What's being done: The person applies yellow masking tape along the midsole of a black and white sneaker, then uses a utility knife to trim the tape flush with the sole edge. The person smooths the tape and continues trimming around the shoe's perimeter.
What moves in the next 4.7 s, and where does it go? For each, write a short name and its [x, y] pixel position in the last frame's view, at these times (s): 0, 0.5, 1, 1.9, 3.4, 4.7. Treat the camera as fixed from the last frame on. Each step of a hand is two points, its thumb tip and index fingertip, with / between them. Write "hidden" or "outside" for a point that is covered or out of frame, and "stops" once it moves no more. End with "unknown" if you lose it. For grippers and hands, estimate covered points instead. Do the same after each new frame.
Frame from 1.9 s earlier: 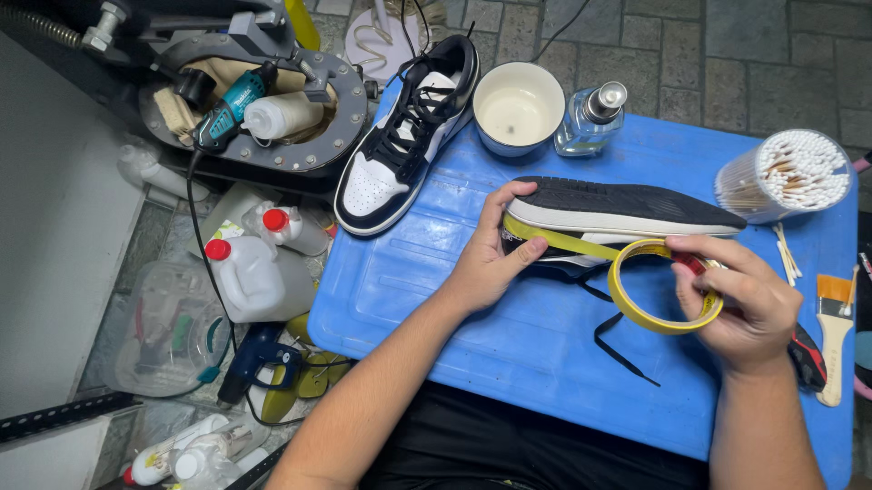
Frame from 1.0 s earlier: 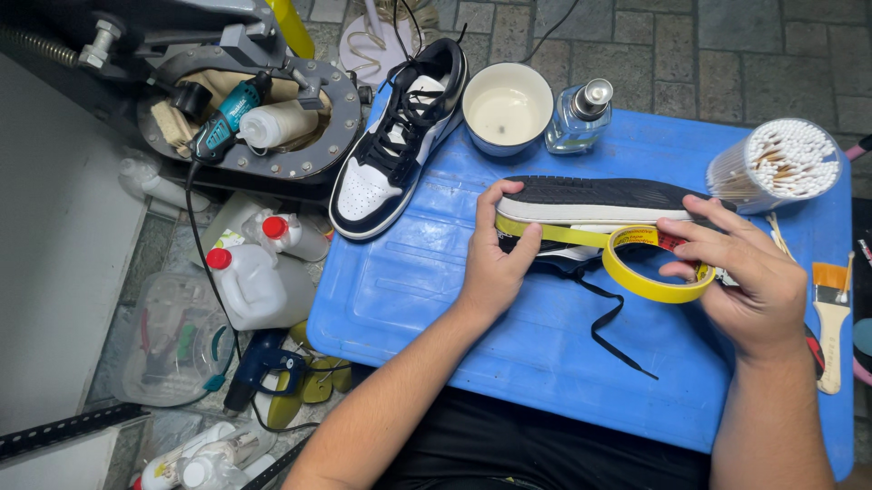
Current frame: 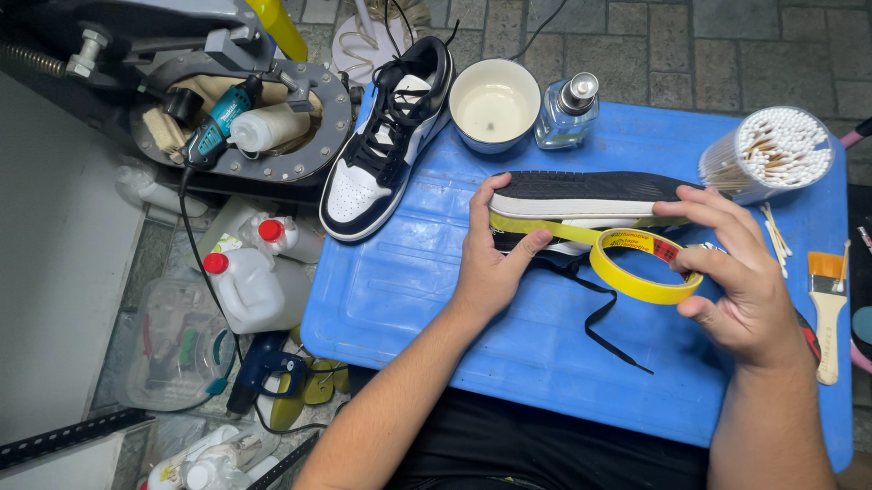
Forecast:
yellow masking tape roll: [646, 265] [646, 281] [651, 261] [662, 261] [674, 254] [679, 243]
left hand: [549, 233]/[506, 176] [551, 234]/[510, 176] [551, 233]/[512, 182] [562, 243]/[519, 173] [559, 233]/[528, 184] [558, 225]/[525, 185]
right hand: [653, 312]/[674, 268] [659, 334]/[682, 301] [652, 310]/[689, 281] [649, 307]/[704, 280] [661, 293]/[720, 273] [667, 265]/[715, 263]

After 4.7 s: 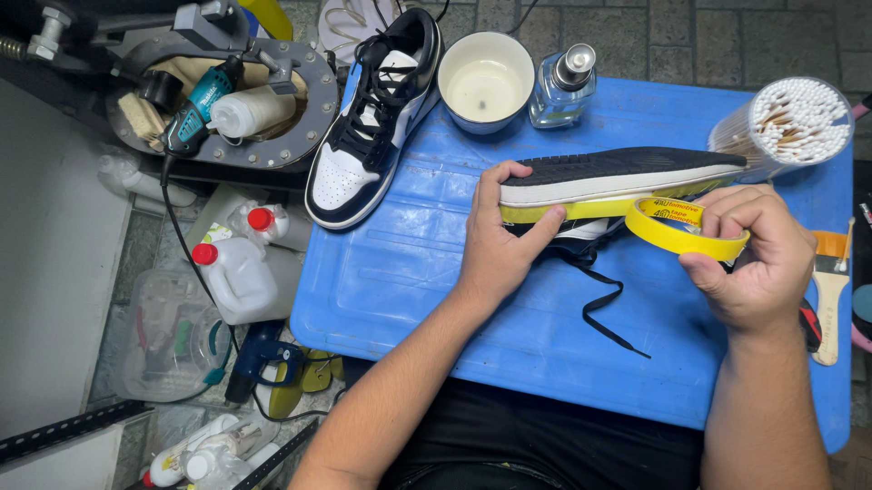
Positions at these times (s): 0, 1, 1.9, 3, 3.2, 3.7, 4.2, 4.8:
black and white sneaker with yellow-taped midsole: [613, 193] [572, 184] stops
yellow masking tape roll: [687, 229] [616, 236] [647, 237] [647, 230] stops
left hand: [558, 212]/[524, 170] [515, 198]/[499, 150] [516, 198]/[511, 157] [523, 199]/[511, 158] [522, 197]/[508, 156] [526, 196]/[509, 158] [534, 196]/[513, 160] [545, 199]/[518, 158]
right hand: [674, 252]/[723, 248] [634, 287]/[643, 258] [661, 275]/[669, 258] [659, 265]/[666, 249] [655, 264]/[662, 248] [655, 261]/[659, 243] [653, 255]/[655, 235] [649, 256]/[649, 235]

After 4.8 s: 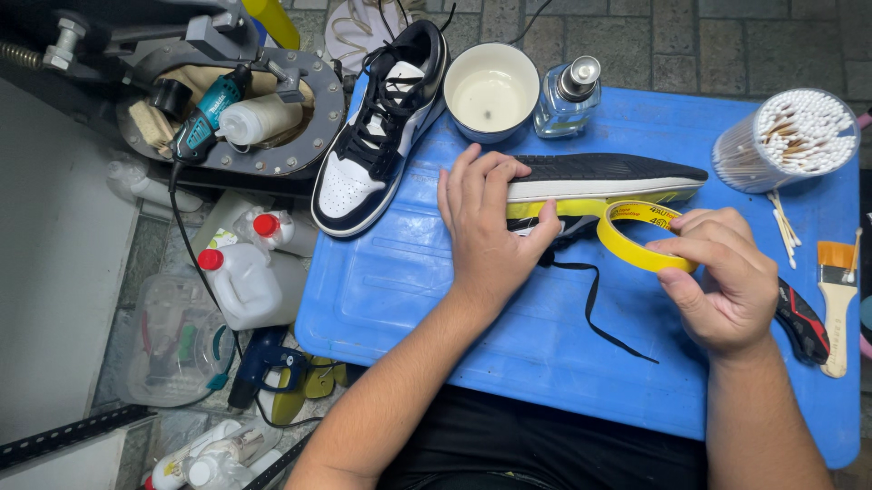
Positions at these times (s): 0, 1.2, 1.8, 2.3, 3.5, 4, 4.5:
yellow masking tape roll: [649, 237] [679, 232] [679, 232] [675, 233] [677, 234] stops
left hand: [550, 209]/[523, 169] [565, 207]/[543, 170] [574, 207]/[536, 165] [577, 206]/[539, 167] [598, 206]/[579, 163] [598, 200]/[574, 163] [599, 202]/[571, 160]
right hand: [655, 267]/[655, 246] [671, 258]/[682, 241] [658, 258]/[669, 240] [640, 258]/[656, 243] stops

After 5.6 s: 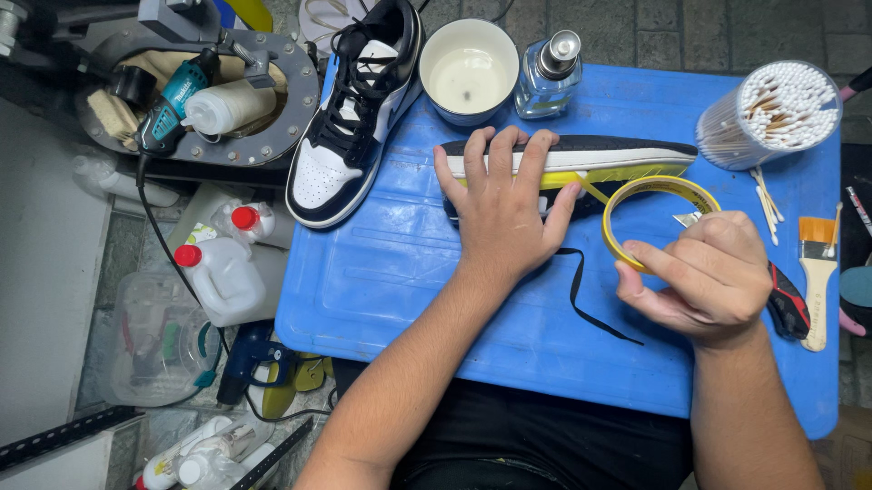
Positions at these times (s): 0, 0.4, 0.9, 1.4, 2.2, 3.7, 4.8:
yellow masking tape roll: [662, 225] [675, 218] [677, 208] [679, 205] [677, 204] [686, 195] [675, 192]
left hand: [575, 191]/[548, 136] [577, 189]/[550, 139] [580, 182]/[548, 141] [579, 178]/[547, 138] [585, 176]/[551, 133] [632, 178]/[629, 160] [624, 185]/[621, 174]
right hand: [623, 257]/[628, 248] [630, 244]/[645, 244] [626, 232]/[647, 232] [628, 227]/[650, 227] [629, 225]/[649, 223] [633, 224]/[646, 217] [620, 205]/[635, 195]

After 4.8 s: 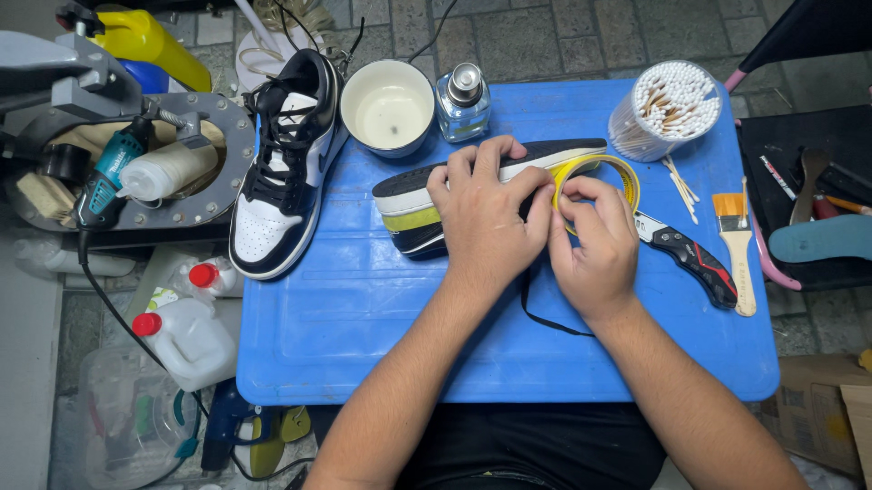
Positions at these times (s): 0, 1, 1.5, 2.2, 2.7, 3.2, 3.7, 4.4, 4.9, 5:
yellow masking tape roll: [595, 195] [558, 241] stops
left hand: [547, 195]/[543, 186] [527, 196]/[552, 179] [521, 197]/[550, 172] [512, 189]/[507, 126] [514, 186]/[506, 143] [514, 187]/[506, 146] [524, 184]/[503, 145] [523, 185]/[504, 152] stops
right hand: [550, 213]/[560, 203] [558, 199]/[578, 165] [547, 187]/[559, 172] [544, 193]/[555, 191] [549, 180]/[560, 182] [548, 175]/[556, 185] [553, 180]/[554, 180] stops

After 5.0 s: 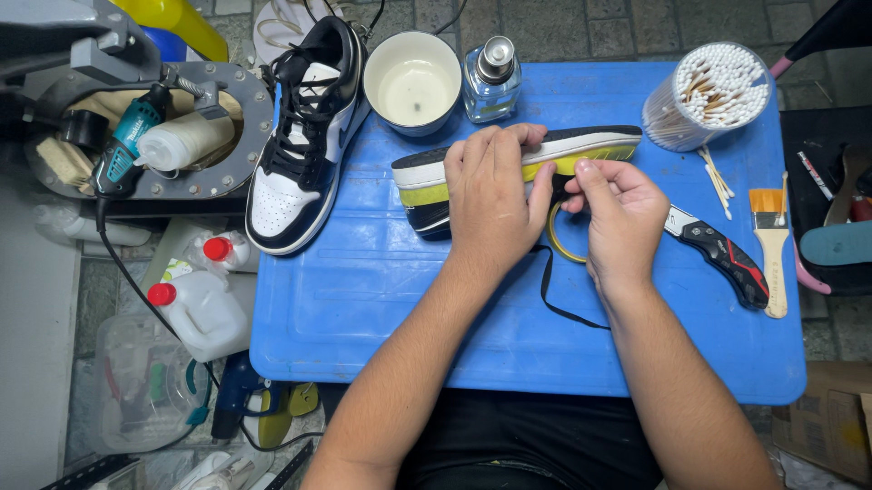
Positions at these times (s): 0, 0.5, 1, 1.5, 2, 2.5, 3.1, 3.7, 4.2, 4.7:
black and white sneaker with yellow-taped midsole: [515, 174] [514, 177] [514, 176] [515, 175] [508, 171] [502, 193] [491, 198] [487, 200] [490, 195] [484, 190]
black and red utility knife: [717, 249] [717, 249] [717, 249] [717, 249] [717, 249] [718, 243] [672, 208] [605, 204] [695, 230] [700, 251]
small steel knife blade: hidden hidden hidden hidden hidden [650, 214] [606, 199] [553, 196] [552, 186] [553, 181]
left hand: [550, 168]/[533, 135] [552, 171]/[534, 137] [549, 170]/[533, 138] [558, 166]/[534, 133] [526, 168]/[513, 125] [506, 176]/[506, 151] [553, 209]/[545, 167] [548, 209]/[544, 195] [528, 186]/[526, 174] [536, 208]/[540, 188]
right hand: [586, 164]/[581, 165] [582, 161]/[585, 170] [582, 155]/[584, 178] [580, 160]/[618, 145] [575, 164]/[596, 129] [684, 230]/[692, 206] [644, 205]/[644, 194] [578, 209]/[583, 199] [658, 222]/[662, 210] [577, 199]/[551, 201]

